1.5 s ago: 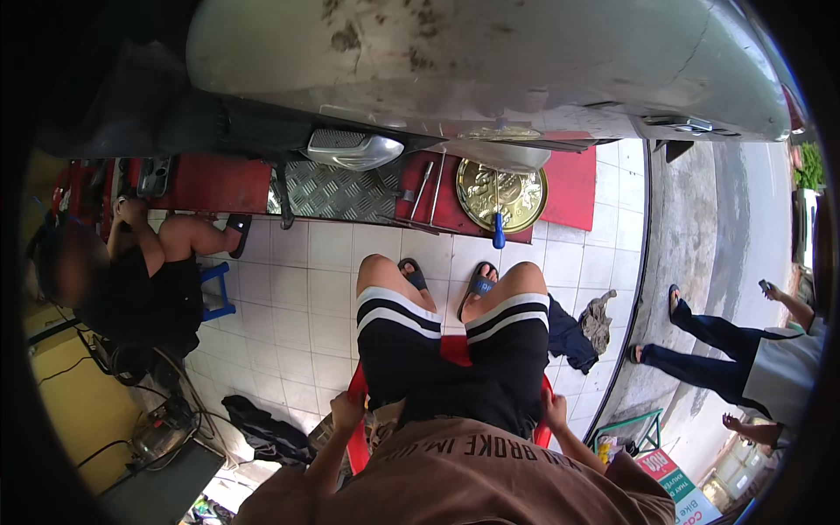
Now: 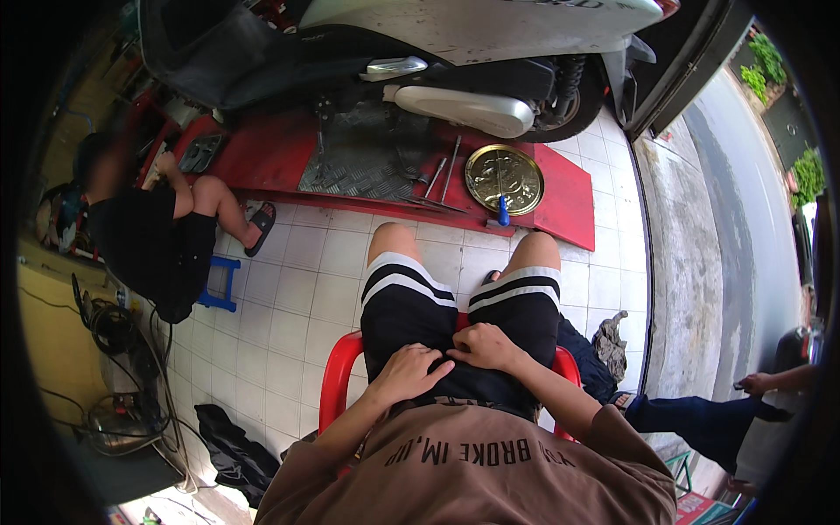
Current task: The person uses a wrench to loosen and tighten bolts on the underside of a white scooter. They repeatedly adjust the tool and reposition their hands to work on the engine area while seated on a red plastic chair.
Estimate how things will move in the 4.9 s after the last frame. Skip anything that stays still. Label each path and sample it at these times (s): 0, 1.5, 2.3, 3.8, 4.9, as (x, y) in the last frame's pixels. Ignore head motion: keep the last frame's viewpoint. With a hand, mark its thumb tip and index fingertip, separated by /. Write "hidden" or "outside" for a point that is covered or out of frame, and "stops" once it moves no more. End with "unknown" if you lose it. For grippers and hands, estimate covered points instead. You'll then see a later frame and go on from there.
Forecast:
long T-handle socket wrench: (450, 171) (450, 171) (457, 166) (539, 164) (545, 167)
left hand: (448, 365)/(435, 362) (449, 225)/(446, 224) (455, 190)/(449, 197) (542, 219)/(529, 211) (561, 219)/(543, 227)
right hand: (454, 354)/(465, 348) (515, 270)/(511, 273) (530, 249)/(533, 251) (543, 157)/(539, 171) (546, 152)/(545, 163)

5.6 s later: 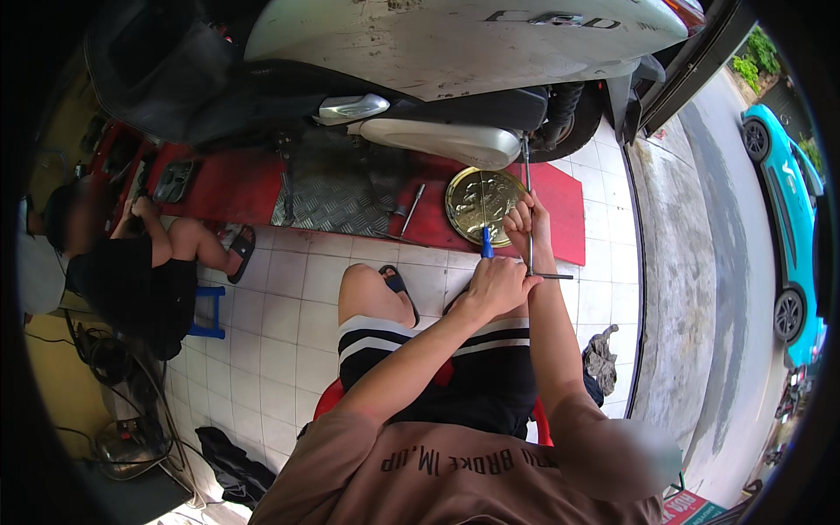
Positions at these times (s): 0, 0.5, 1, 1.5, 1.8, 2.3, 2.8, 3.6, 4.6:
left hand: (542, 278)/(516, 280) (530, 278)/(506, 282) (531, 276)/(507, 282) (535, 276)/(514, 278) (540, 275)/(517, 274) (541, 274)/(518, 271) (533, 276)/(518, 275) (526, 276)/(516, 274) (541, 288)/(530, 291)
right hand: (534, 188)/(532, 205) (525, 186)/(518, 203) (525, 183)/(518, 201) (529, 184)/(522, 201) (532, 182)/(527, 196) (533, 176)/(528, 192) (547, 272)/(543, 260) (583, 241)/(574, 271) (569, 252)/(565, 282)

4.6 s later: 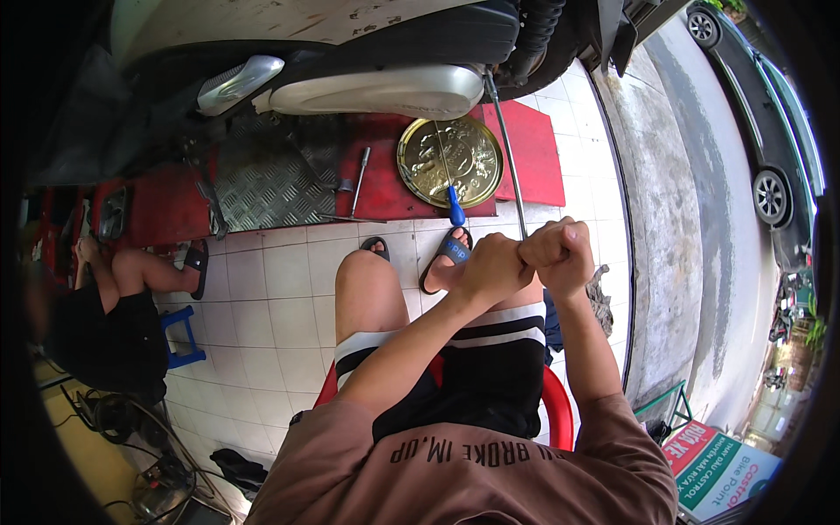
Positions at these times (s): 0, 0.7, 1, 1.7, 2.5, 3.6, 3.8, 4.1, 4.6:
long T-handle socket wrench: (512, 164) (500, 156) (501, 154) (503, 162) (502, 145) (507, 161) (503, 151) (498, 150) (513, 155)
left hand: (531, 260)/(518, 266) (532, 253)/(523, 255) (535, 254)/(523, 251) (518, 256)/(509, 256) (529, 236)/(525, 235) (541, 245)/(543, 235) (541, 249)/(542, 240) (538, 245)/(539, 243) (539, 255)/(527, 257)
right hand: (571, 227)/(566, 261) (497, 236)/(505, 252) (493, 233)/(501, 254) (510, 217)/(528, 230) (516, 207)/(529, 225) (510, 225)/(522, 233) (503, 232)/(515, 240) (489, 235)/(517, 256) (583, 200)/(576, 236)

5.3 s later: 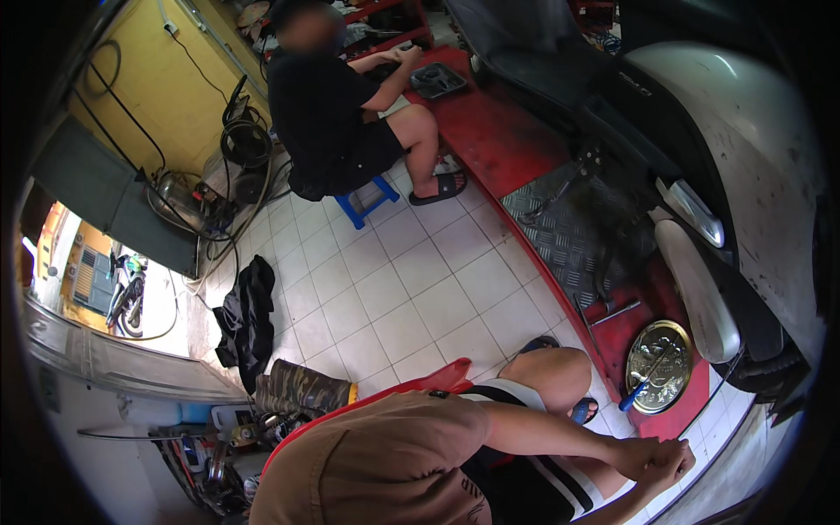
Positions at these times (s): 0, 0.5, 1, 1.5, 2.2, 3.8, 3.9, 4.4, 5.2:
left hand: (654, 484)/(666, 468) (652, 483)/(661, 475) (637, 477)/(634, 473) (644, 481)/(642, 478) (637, 468)/(636, 463) (649, 465)/(657, 452) (647, 463)/(655, 450) (657, 449)/(654, 445) (647, 456)/(650, 452)
right hand: (685, 446)/(674, 452) (685, 455)/(675, 458) (688, 488)/(669, 493) (663, 455)/(654, 484) (672, 453)/(650, 476) (653, 419)/(650, 445) (654, 419)/(651, 445) (671, 463)/(656, 466) (661, 464)/(658, 441)

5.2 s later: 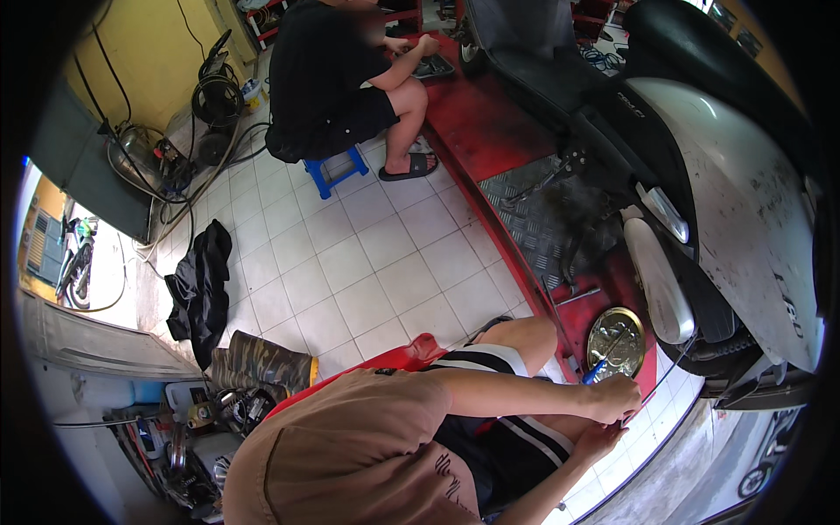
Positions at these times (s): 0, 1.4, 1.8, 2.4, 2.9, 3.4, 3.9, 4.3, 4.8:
left hand: (619, 417)/(621, 413) (605, 420)/(603, 416) (602, 414)/(598, 412) (597, 407)/(598, 398) (599, 388)/(591, 385) (603, 398)/(592, 395) (599, 395)/(591, 395) (600, 396)/(593, 396) (601, 396)/(585, 395)
right hand: (626, 430)/(621, 409) (620, 431)/(616, 415) (629, 435)/(611, 440) (643, 423)/(619, 437) (647, 436)/(623, 445) (652, 442)/(629, 447) stops

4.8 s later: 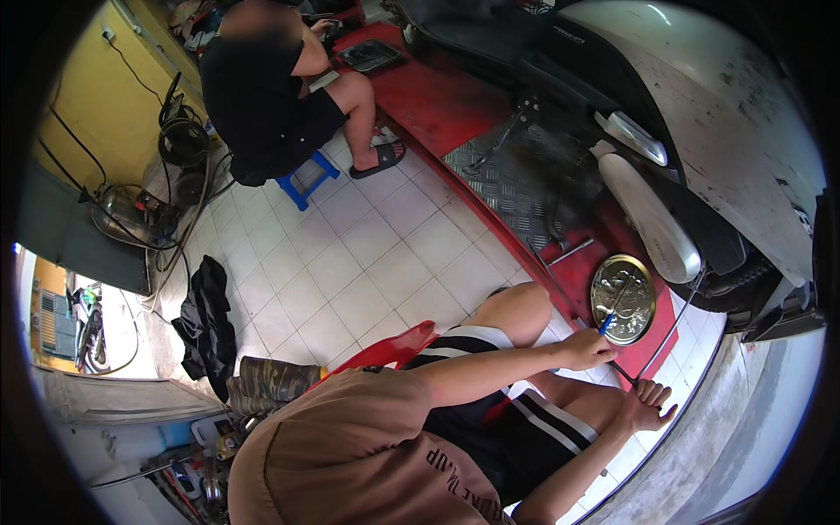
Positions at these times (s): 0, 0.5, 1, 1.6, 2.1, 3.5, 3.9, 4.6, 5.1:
left hand: (613, 354)/(596, 356) (606, 348)/(593, 350) (602, 355)/(599, 354) (606, 359)/(600, 356) (606, 359)/(602, 356) (625, 379)/(625, 372) stops
right hand: (679, 403)/(656, 406) (678, 401)/(654, 405) (673, 399)/(653, 398) (676, 394)/(659, 391) (678, 393)/(663, 392) (676, 400)/(655, 407) (681, 388)/(658, 407) (688, 380)/(665, 401) (687, 397)/(667, 402)

